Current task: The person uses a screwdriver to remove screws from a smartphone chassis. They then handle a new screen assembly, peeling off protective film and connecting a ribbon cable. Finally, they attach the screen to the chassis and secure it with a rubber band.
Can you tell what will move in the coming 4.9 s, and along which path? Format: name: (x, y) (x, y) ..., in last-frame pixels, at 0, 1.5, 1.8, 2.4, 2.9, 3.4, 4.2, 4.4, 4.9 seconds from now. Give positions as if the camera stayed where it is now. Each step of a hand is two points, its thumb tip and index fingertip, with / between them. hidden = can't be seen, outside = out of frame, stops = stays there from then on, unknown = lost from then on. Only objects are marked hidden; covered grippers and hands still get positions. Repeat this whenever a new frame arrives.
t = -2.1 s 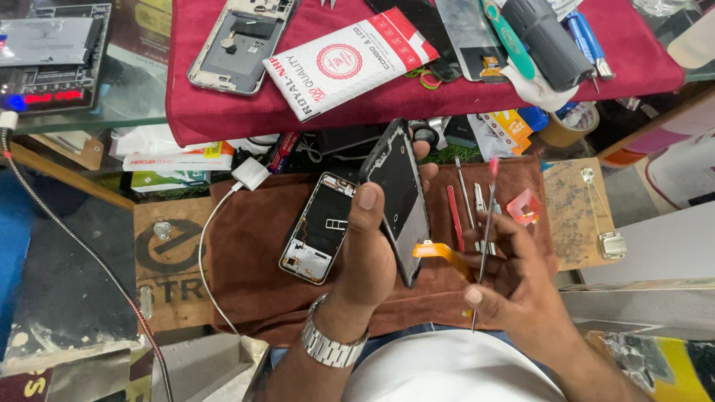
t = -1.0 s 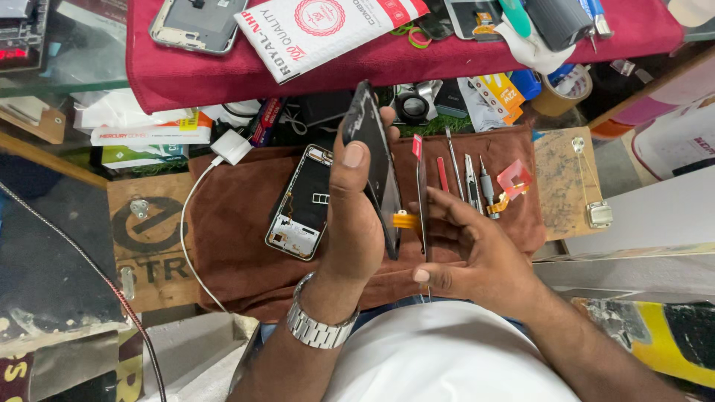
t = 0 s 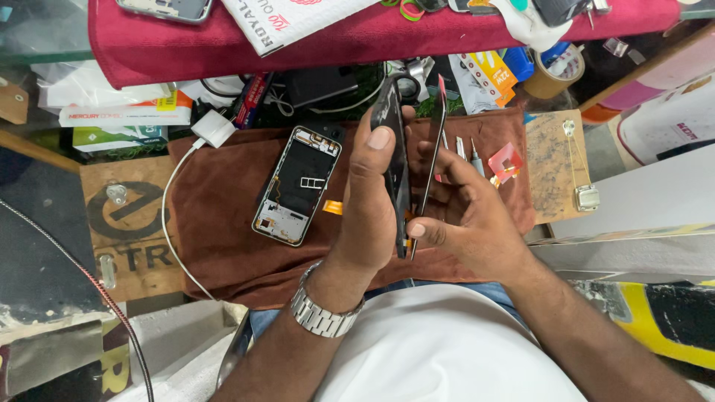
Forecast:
black smartphone chassis: (393, 168) hidden hidden hidden hidden hidden (389, 188) (392, 185) (400, 185)
black replacement screen with red tab: (429, 171) (381, 170) (394, 169) (433, 175) (424, 187) (441, 185) hidden hidden hidden
left hand: (377, 134)/(412, 110) (290, 114)/(377, 88) (339, 118)/(394, 92) (420, 140)/(434, 122) (399, 124)/(413, 107) (395, 128)/(414, 118) (343, 140)/(432, 137) (351, 140)/(434, 137) (371, 142)/(438, 134)
right hand: (414, 231)/(421, 147) (440, 236)/(425, 205) (441, 246)/(435, 205) (455, 248)/(450, 213) (478, 254)/(476, 219) (493, 248)/(497, 215) (442, 273)/(437, 255) (439, 273)/(433, 259) (438, 279)/(432, 265)

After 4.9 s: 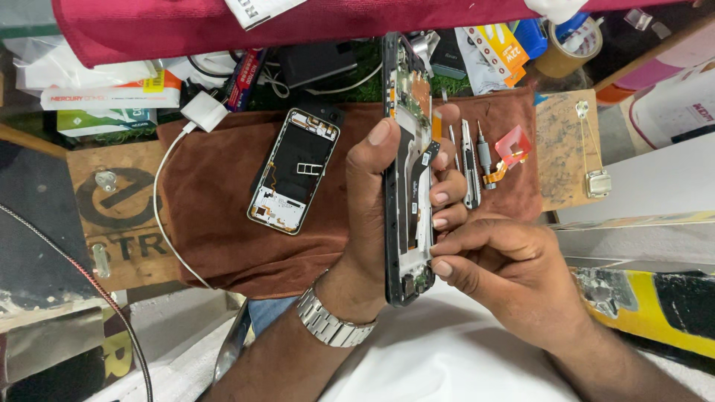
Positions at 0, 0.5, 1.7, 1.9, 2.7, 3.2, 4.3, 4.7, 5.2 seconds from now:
black smartphone chassis: (408, 170) (419, 171) (413, 175) (410, 173) (420, 195) (429, 200) (435, 197) (438, 193) (432, 190)
left hand: (378, 122)/(450, 115) (394, 123)/(463, 118) (369, 115)/(468, 131) (369, 114)/(466, 132) (389, 114)/(488, 152) (402, 124)/(490, 165) (409, 125)/(491, 167) (417, 126)/(490, 162) (411, 135)/(475, 148)
right hand: (445, 270)/(439, 255) (445, 273)/(437, 259) (462, 265)/(450, 250) (453, 273)/(445, 256) (452, 277)/(447, 262) (465, 309)/(453, 286) (457, 302)/(457, 280) (460, 296)/(464, 279) (461, 298)/(462, 284)

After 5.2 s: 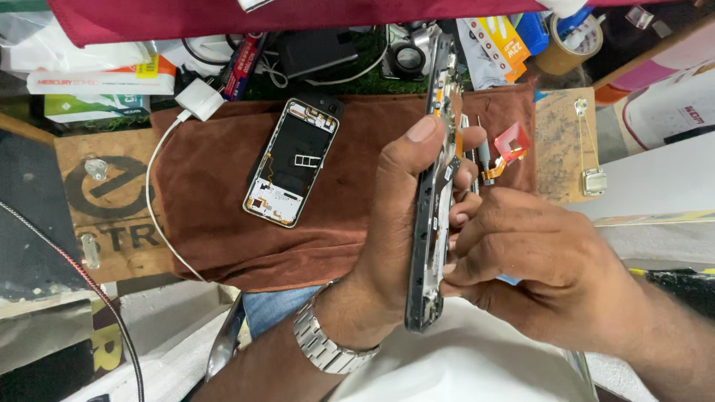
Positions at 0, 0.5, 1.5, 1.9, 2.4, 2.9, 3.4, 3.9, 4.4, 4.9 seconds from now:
black smartphone chassis: (435, 184) (432, 183) (432, 168) (475, 185) (511, 172) (542, 186) (544, 195) stops
left hand: (416, 126)/(480, 142) (402, 123)/(492, 136) (455, 165)/(459, 53) (442, 159)/(435, 67) (467, 150)/(470, 114) (506, 170)/(505, 139) (510, 181)/(511, 151) (510, 190)/(513, 153) (509, 192)/(513, 159) (510, 193)/(518, 160)
right hand: (460, 295)/(462, 281) (457, 288)/(469, 272) (503, 233)/(482, 215) (556, 211)/(536, 209) (594, 196)/(636, 149) (515, 198)/(563, 165) (531, 203)/(571, 185) (540, 207)/(559, 194) (537, 211)/(553, 196) (539, 213)/(550, 198)

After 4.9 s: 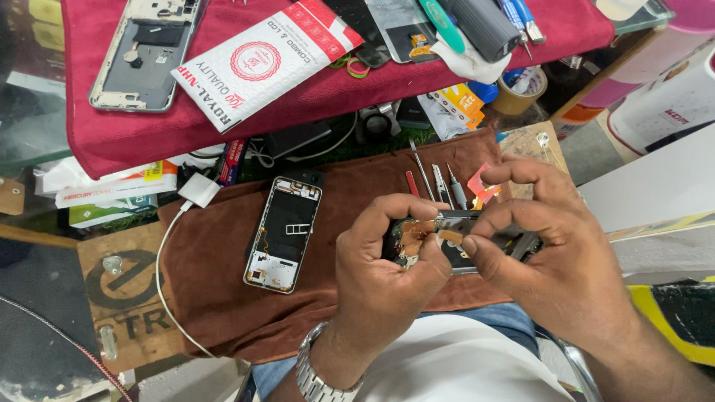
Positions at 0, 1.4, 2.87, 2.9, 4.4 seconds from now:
black smartphone chassis: (466, 241) (461, 243) (397, 233) (392, 233) (377, 246)
left hand: (437, 241)/(434, 214) (439, 241)/(441, 216) (386, 223)/(379, 173) (385, 223)/(376, 173) (352, 187)/(376, 182)
right hand: (471, 251)/(476, 238) (465, 249)/(468, 239) (356, 78)/(358, 68) (359, 75)/(361, 65) (650, 399)/outside

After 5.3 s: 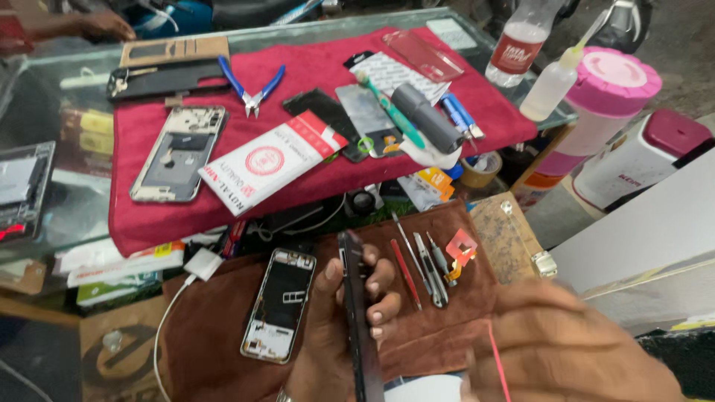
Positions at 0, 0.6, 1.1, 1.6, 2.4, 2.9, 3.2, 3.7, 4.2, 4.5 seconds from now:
black smartphone chassis: (359, 318) (400, 315) (417, 293) hidden hidden hidden hidden hidden hidden hidden
black replacement screen with red tab: hidden hidden hidden (414, 317) (441, 332) (435, 321) (470, 347) (378, 294) (441, 291) (450, 325)
red rubber band: (498, 360) (439, 276) (470, 261) (507, 245) (499, 283) (523, 267) (448, 332) (465, 241) (482, 241) (437, 311)
left hand: (332, 264)/(371, 263) (410, 306)/(388, 265) (439, 300)/(385, 258) (391, 279)/(415, 268) (421, 306)/(438, 304) (426, 307)/(431, 302) (464, 340)/(446, 328) (350, 249)/(372, 246) (429, 300)/(427, 281) (442, 346)/(448, 324)
right hand: (513, 393)/(501, 362) (441, 314)/(434, 281) (442, 284)/(442, 275) (475, 273)/(480, 247) (480, 308)/(480, 284) (507, 297)/(509, 248) (473, 387)/(446, 292) (640, 232)/(548, 221) (500, 214)/(485, 169) (434, 369)/(396, 268)

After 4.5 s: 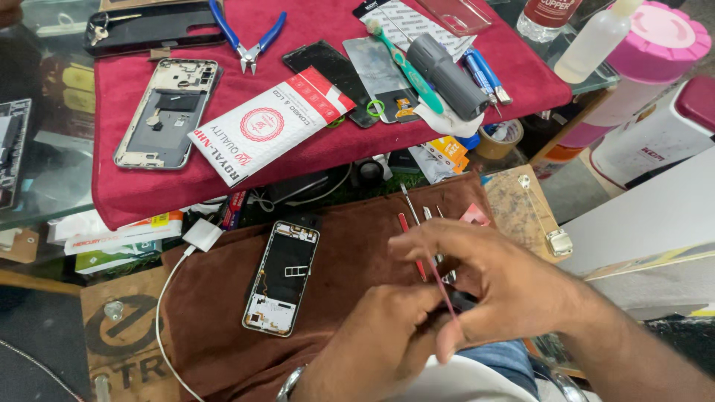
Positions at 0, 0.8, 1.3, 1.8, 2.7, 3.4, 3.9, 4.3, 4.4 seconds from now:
black replacement screen with red tab: (456, 304) (393, 284) (433, 303) (400, 272) (362, 254) (369, 254) (439, 308) (438, 299) (432, 296)
red rubber band: (444, 293) (430, 220) (442, 252) (390, 219) (320, 198) (306, 204) (379, 351) hidden hidden
green rubber band: (375, 108) (375, 108) (375, 108) (375, 108) hidden (443, 255) (476, 246) (464, 259) (482, 254)
left hand: (447, 326)/(453, 302) (367, 219)/(396, 216) (414, 250)/(439, 244) (366, 226)/(392, 218) (294, 217)/(317, 201) (279, 233)/(300, 197) (381, 298)/(395, 260) (429, 285)/(432, 261) (418, 276)/(420, 256)
right hand: (439, 352)/(400, 244) (591, 199)/(526, 244) (457, 182)/(446, 206) (381, 102)/(386, 91) (440, 314)/(450, 286) (426, 298)/(427, 261) (471, 290)/(459, 271) (450, 299)/(445, 278) (455, 292)/(463, 251)

